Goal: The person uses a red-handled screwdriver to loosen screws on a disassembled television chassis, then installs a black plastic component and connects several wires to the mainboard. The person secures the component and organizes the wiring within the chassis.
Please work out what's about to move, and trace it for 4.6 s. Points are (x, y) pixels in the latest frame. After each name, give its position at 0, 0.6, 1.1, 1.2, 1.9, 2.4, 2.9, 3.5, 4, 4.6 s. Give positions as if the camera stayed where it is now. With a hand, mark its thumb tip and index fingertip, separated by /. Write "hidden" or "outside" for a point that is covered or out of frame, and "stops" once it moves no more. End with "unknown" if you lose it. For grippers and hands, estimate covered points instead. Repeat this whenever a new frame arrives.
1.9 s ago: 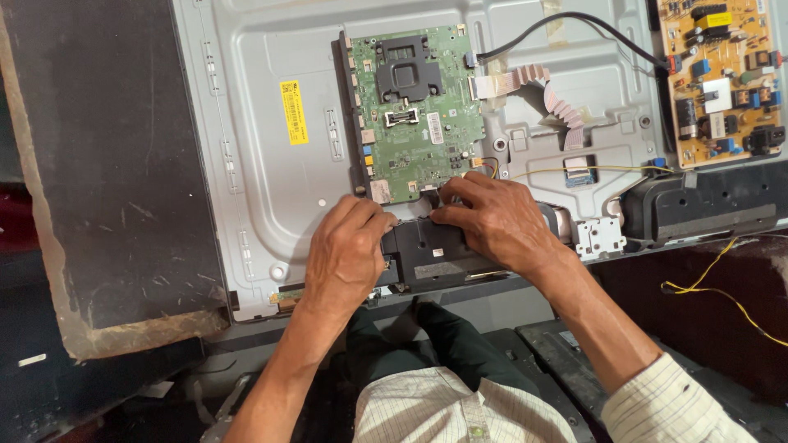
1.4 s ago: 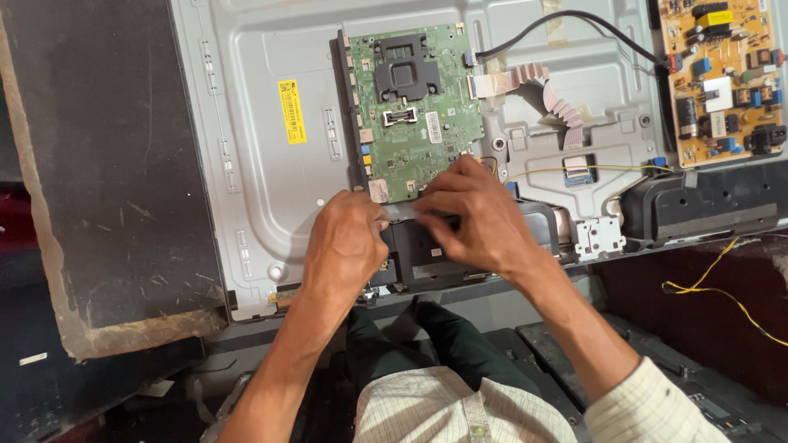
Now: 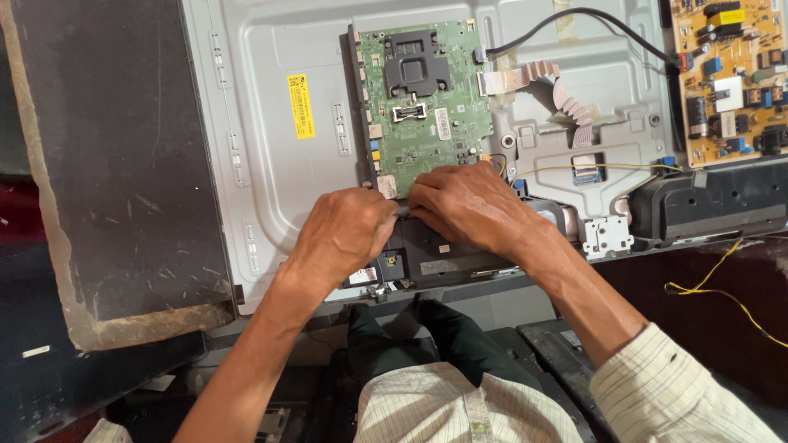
small button board with black ribbon cable: (383, 289) (383, 289) (383, 289) (383, 289) (383, 289) (376, 289) (368, 288) (375, 295) (384, 297) (392, 305)
left hand: (392, 220)/(393, 213) (390, 219)/(387, 216) (387, 217)/(387, 217) (386, 216)/(388, 218) (305, 241)/(318, 213) (360, 251)/(360, 221) (355, 251)/(359, 228) (353, 239)/(367, 224) (331, 272)/(327, 229) (302, 356)/(305, 333)
right hand: (417, 213)/(423, 205) (419, 213)/(425, 207) (427, 221)/(417, 213) (432, 224)/(417, 216) (464, 237)/(425, 213) (372, 311)/(370, 286) (360, 308)/(356, 283) (369, 313)/(377, 296) (384, 321)/(385, 303) (388, 326)/(395, 313)

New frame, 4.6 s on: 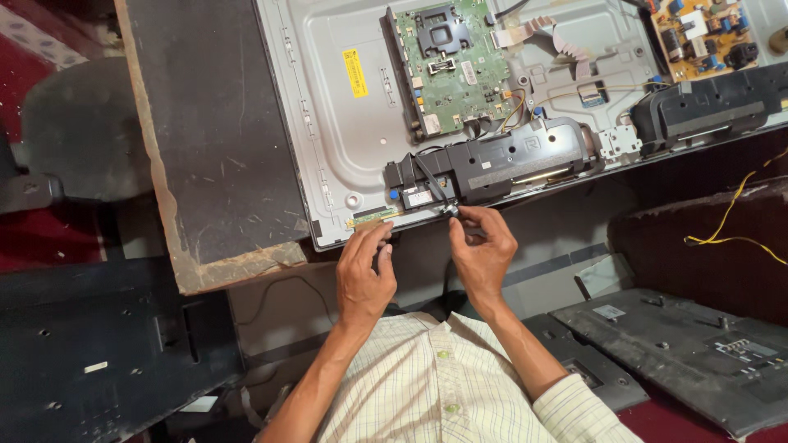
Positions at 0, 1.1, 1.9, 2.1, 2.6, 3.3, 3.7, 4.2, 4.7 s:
small button board with black ribbon cable: (452, 210) (435, 225) (435, 221) (437, 222) (438, 222) (436, 218) (438, 221) (421, 226) (407, 229)
left hand: (387, 247)/(390, 223) (428, 227)/(426, 221) (429, 232)/(424, 230) (419, 241)/(415, 239) (407, 246)/(403, 243) (424, 213)/(419, 208) (402, 250)/(387, 239) (372, 256)/(368, 258) (371, 254)/(366, 254)
right hand: (454, 218)/(458, 207) (437, 232)/(443, 226) (438, 228)/(445, 221) (439, 227)/(446, 220) (440, 226)/(445, 222) (440, 223)/(443, 222) (438, 227)/(449, 218) (419, 231)/(428, 225) (401, 235)/(412, 229)

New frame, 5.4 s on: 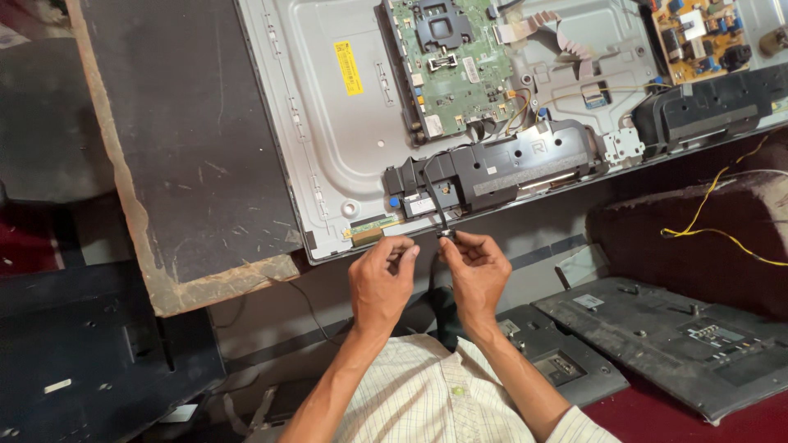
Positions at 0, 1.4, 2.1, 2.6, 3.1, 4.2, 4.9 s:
small button board with black ribbon cable: (446, 233) (455, 225) (453, 224) (456, 222) (453, 219) (496, 204) (496, 204)
left hand: (416, 248)/(410, 243) (443, 228)/(432, 225) (446, 226)/(442, 227) (438, 238)/(430, 241) (429, 228)/(420, 229) (569, 189)/(562, 138) (559, 176)/(554, 130)
right hand: (445, 237)/(454, 231) (455, 230)/(462, 224) (455, 231)/(460, 224) (460, 225)/(463, 223) (461, 212)/(465, 213) (714, 141)/(756, 82) (734, 130)/(740, 73)

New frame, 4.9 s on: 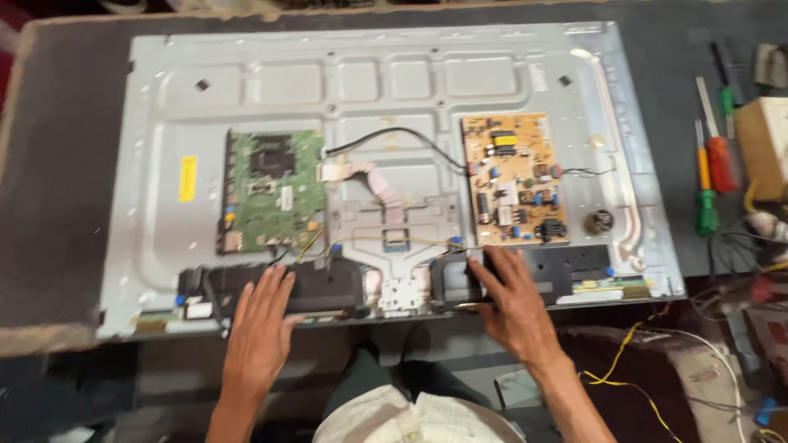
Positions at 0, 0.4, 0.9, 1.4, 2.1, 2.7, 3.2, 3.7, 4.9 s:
small round cup of screws: (600, 221) (600, 221) (599, 222) (604, 216) (612, 220) (670, 230) hidden hidden hidden
left hand: (297, 316)/(289, 275) (298, 318)/(285, 276) (355, 322)/(350, 297) (393, 308)/(408, 282) (392, 316)/(408, 288) (398, 303)/(411, 284) (369, 350)/(375, 323) (309, 417)/(307, 394) (173, 355)/(166, 353)
right hand: (484, 308)/(473, 258) (503, 282)/(516, 244) (597, 226)/(614, 198) (601, 221)/(622, 197) (612, 220)/(637, 196) (698, 222)/(725, 196) unknown

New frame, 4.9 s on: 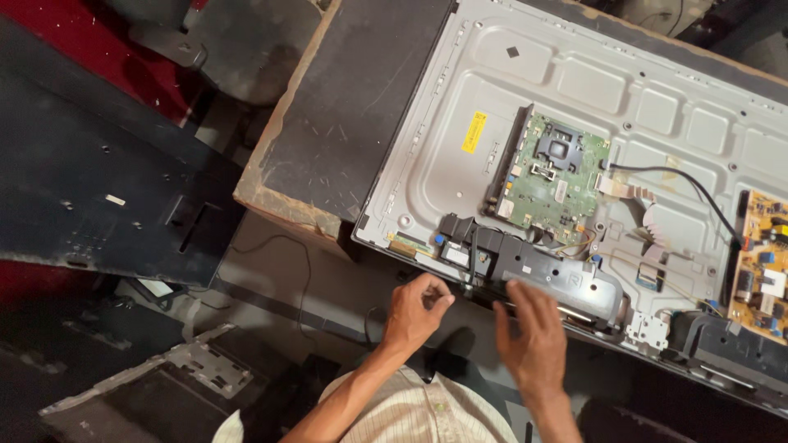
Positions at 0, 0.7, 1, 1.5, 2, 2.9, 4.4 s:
small button board with black ribbon cable: (472, 287) (460, 282) (458, 281) (458, 285) (451, 282) (455, 288) (461, 293)
left hand: (455, 293)/(448, 288) (425, 298)/(422, 294) (428, 288)/(425, 285) (421, 286)/(419, 280) (439, 284)/(435, 267) (447, 288)/(445, 278) (458, 285)/(458, 283)
right hand: (495, 304)/(512, 278) (454, 296)/(459, 289) (449, 291)/(459, 282) (451, 286)/(453, 284) (448, 288)/(464, 277) (455, 296)/(462, 289) (468, 300)/(469, 296)

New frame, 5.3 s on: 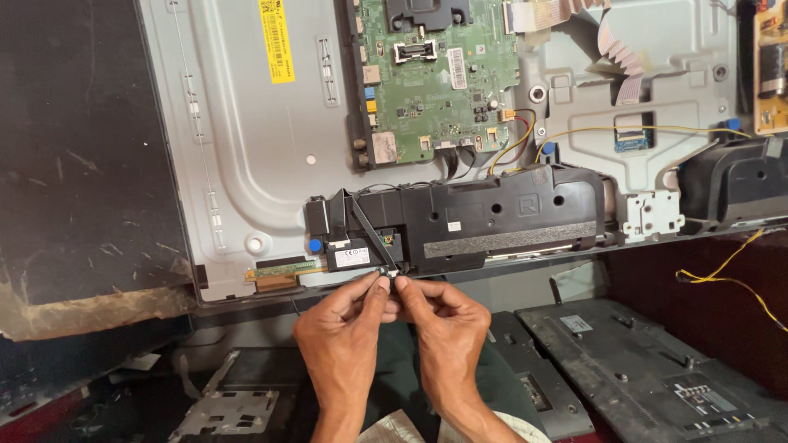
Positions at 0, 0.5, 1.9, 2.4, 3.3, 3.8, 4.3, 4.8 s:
small button board with black ribbon cable: (393, 273) (393, 272) (381, 273) (360, 277) (362, 286) (360, 286) (366, 281) (371, 277)
left hand: (383, 282)/(380, 271) (383, 282)/(380, 269) (364, 291)/(362, 274) (331, 264)/(349, 263) (360, 262)/(364, 262) (357, 263)/(356, 255) (206, 224)/(201, 213) (164, 212)/(156, 199)
right hand: (405, 284)/(402, 280) (407, 283)/(404, 282) (392, 284)/(400, 267) (364, 288)/(381, 273) (352, 287)/(376, 277) (351, 282)/(371, 282) (355, 283)/(377, 273) (359, 284)/(384, 275)

